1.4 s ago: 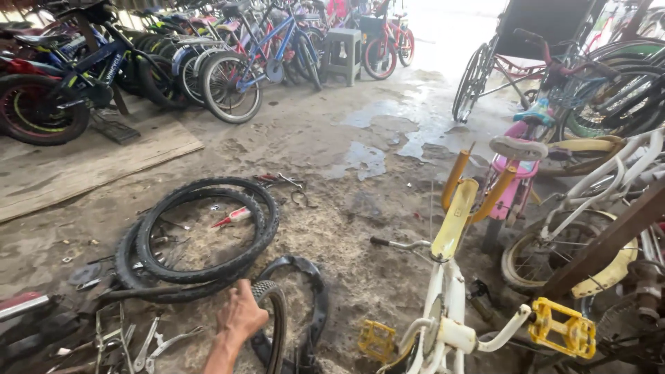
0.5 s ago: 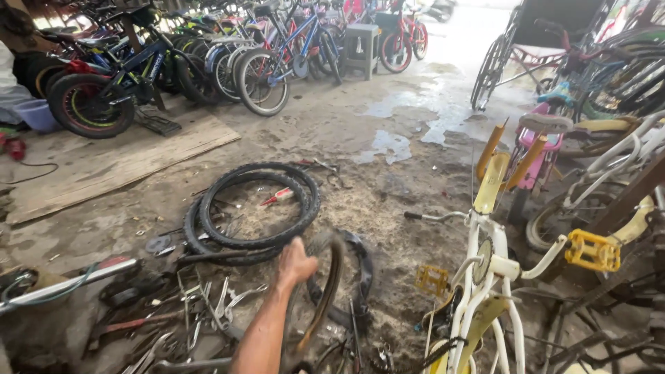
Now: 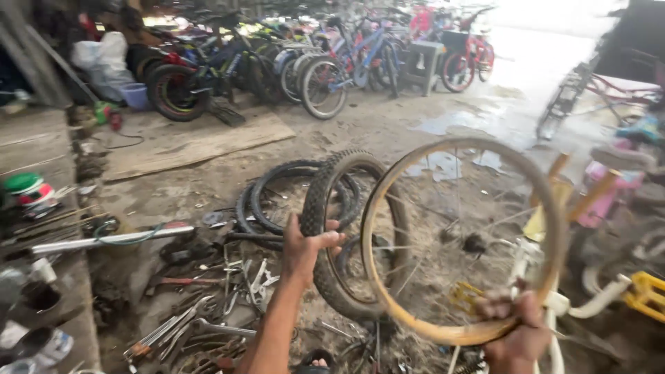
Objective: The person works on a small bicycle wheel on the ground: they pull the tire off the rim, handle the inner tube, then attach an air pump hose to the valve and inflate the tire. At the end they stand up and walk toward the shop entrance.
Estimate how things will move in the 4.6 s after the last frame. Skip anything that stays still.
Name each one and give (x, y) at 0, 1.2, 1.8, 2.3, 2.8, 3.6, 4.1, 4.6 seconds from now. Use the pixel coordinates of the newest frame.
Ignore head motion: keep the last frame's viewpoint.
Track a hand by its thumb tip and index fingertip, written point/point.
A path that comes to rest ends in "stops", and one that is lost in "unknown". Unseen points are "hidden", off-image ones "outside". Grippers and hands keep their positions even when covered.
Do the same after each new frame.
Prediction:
small knobby bicycle tire: (359, 235) (364, 322) (347, 348) (356, 373) (357, 371) (363, 372) (359, 373) outside
yellow spoked wheel rim: (463, 241) (382, 343) (373, 367) outside outside outside outside outside
left hand: (335, 234)/(320, 215) (376, 331)/(364, 307) (362, 327)/(347, 307) (370, 348)/(365, 337) (370, 346)/(363, 336) (376, 352)/(366, 345) (367, 352)/(355, 345) (367, 358)/(358, 349)
right hand: (514, 289)/(499, 279) (381, 320)/(376, 307) (364, 371)/(370, 348) (373, 372)/(378, 348) outside/(373, 351) stops

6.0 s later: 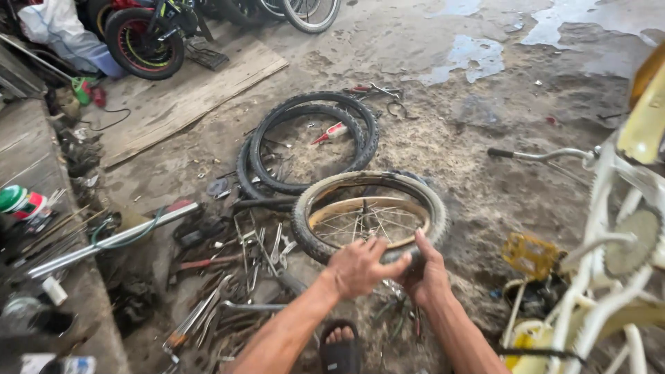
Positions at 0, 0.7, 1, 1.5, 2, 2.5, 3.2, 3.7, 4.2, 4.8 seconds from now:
small knobby bicycle tire: (370, 220) (387, 238) (394, 230) (394, 231) (389, 237) (392, 243) (391, 244) (390, 241) (388, 237) (387, 243)
yellow spoked wheel rim: (368, 223) (377, 211) (380, 204) (386, 203) (386, 216) (391, 228) stops
left hand: (371, 269)/(408, 258) (368, 269)/(373, 255) unknown
right hand: (420, 229)/(402, 232) (417, 258)/(433, 272) (422, 250)/(445, 270) (442, 241)/(473, 240) (425, 215)/(444, 205) (438, 236)/(459, 237) (438, 228)/(452, 235) (429, 218)/(442, 206) (429, 214)/(443, 209) (423, 208)/(433, 194)

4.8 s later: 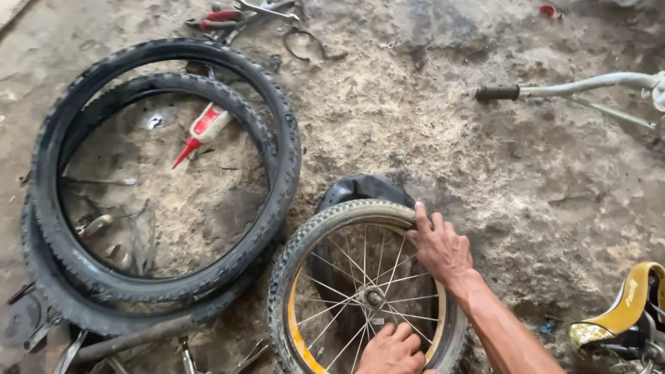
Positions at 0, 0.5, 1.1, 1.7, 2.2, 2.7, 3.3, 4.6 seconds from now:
small knobby bicycle tire: (368, 296) (364, 287) (368, 294) (369, 286) (361, 287) (356, 288) (355, 298) (352, 281)
yellow spoked wheel rim: (371, 297) (365, 288) (369, 296) (375, 291) (364, 286) (361, 290) (363, 299) (355, 283)
left hand: outside/(410, 362) (423, 373)/(401, 363) (430, 311)/(427, 285) (443, 320)/(437, 286) (433, 326)/(424, 296) (430, 323)/(421, 300) (451, 349)/(428, 334) outside
right hand: (411, 234)/(421, 205) (407, 228)/(415, 209) (393, 224)/(403, 204) (376, 218)/(387, 181) (368, 211)/(382, 195) (385, 206)/(384, 191) (386, 226)/(394, 196) (440, 284)/(456, 266)

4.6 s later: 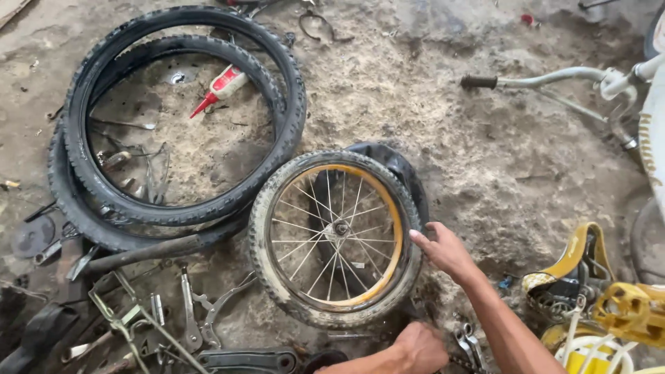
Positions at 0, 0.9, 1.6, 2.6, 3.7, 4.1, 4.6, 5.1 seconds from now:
small knobby bicycle tire: (337, 238) (337, 240) (336, 250) (334, 254) (330, 238) (329, 248) (328, 246) (325, 259)
yellow spoked wheel rim: (339, 231) (331, 241) (330, 251) (333, 256) (327, 238) (323, 250) (323, 249) (318, 258)
metal tire lever: hidden (321, 266) (320, 281) (358, 336) (355, 331) (318, 312) (310, 294) (328, 286)
left hand: (430, 363)/(430, 358) (302, 250)/(269, 227) (303, 262)/(277, 245) (360, 369)/outside outside (293, 321)/(301, 307) (291, 285)/(297, 282) (312, 280)/(298, 273)
right hand: (412, 234)/(428, 227) (395, 257)/(403, 244) (388, 282)/(391, 268) (384, 278)/(387, 269) (378, 261)/(384, 263) (377, 275)/(381, 266) stops

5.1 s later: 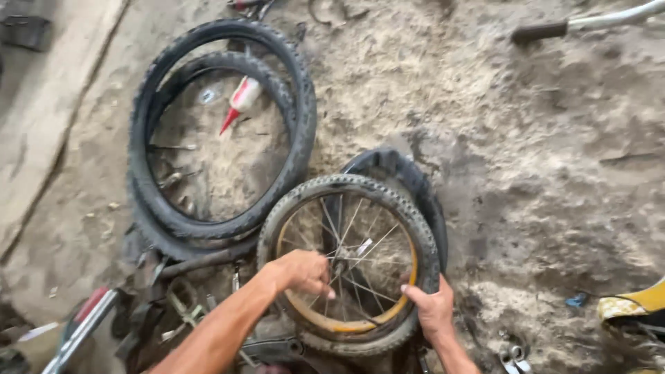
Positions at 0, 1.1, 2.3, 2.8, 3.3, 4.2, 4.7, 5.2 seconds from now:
small knobby bicycle tire: (349, 265) (353, 253) (357, 252) (354, 262) (352, 255) (346, 251) (355, 247) (352, 251)
yellow spoked wheel rim: (343, 264) (348, 254) (349, 253) (344, 260) (345, 251) (343, 256) (353, 251) (352, 254)
metal tire lever: (348, 296) (359, 329) hidden (337, 368) hidden hidden hidden hidden
left hand: (330, 291)/(320, 281) (342, 341)/(336, 339) unknown
right hand: (407, 281)/(411, 268) (408, 280)/(412, 273) (408, 279)/(410, 273) (409, 263)/(426, 254) (410, 251)/(430, 232) (376, 253)/(389, 207) (377, 233)/(391, 180) (374, 220)/(366, 186)

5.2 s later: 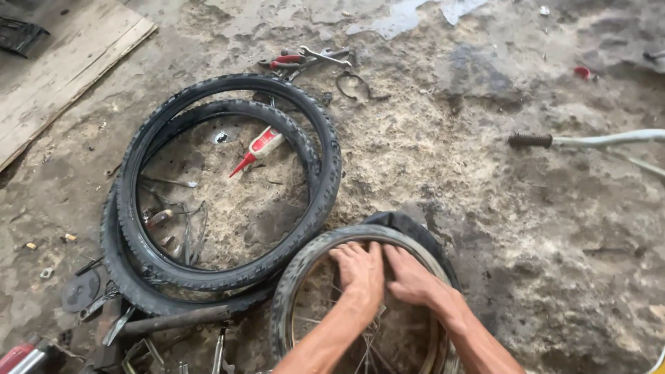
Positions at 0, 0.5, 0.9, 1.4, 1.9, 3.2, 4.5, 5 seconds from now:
small knobby bicycle tire: (366, 317) (366, 315) (368, 315) (370, 316) (371, 324) (392, 322) stops
yellow spoked wheel rim: (366, 320) (364, 317) (368, 318) (366, 317) (368, 323) (390, 322) stops
left hand: (370, 261)/(365, 243) (333, 269)/(322, 247) (334, 300)/(321, 271) (322, 281)/(319, 252) (308, 282)/(311, 253) (339, 320)/(320, 293) (324, 295)/(306, 278) (332, 279)/(314, 273)
right hand: (392, 284)/(382, 248) (363, 260)/(386, 241) (364, 269)/(376, 240) (334, 273)/(342, 244) (345, 257)/(351, 251) (368, 275)/(378, 242) (359, 265)/(373, 256) (397, 280)/(408, 251)

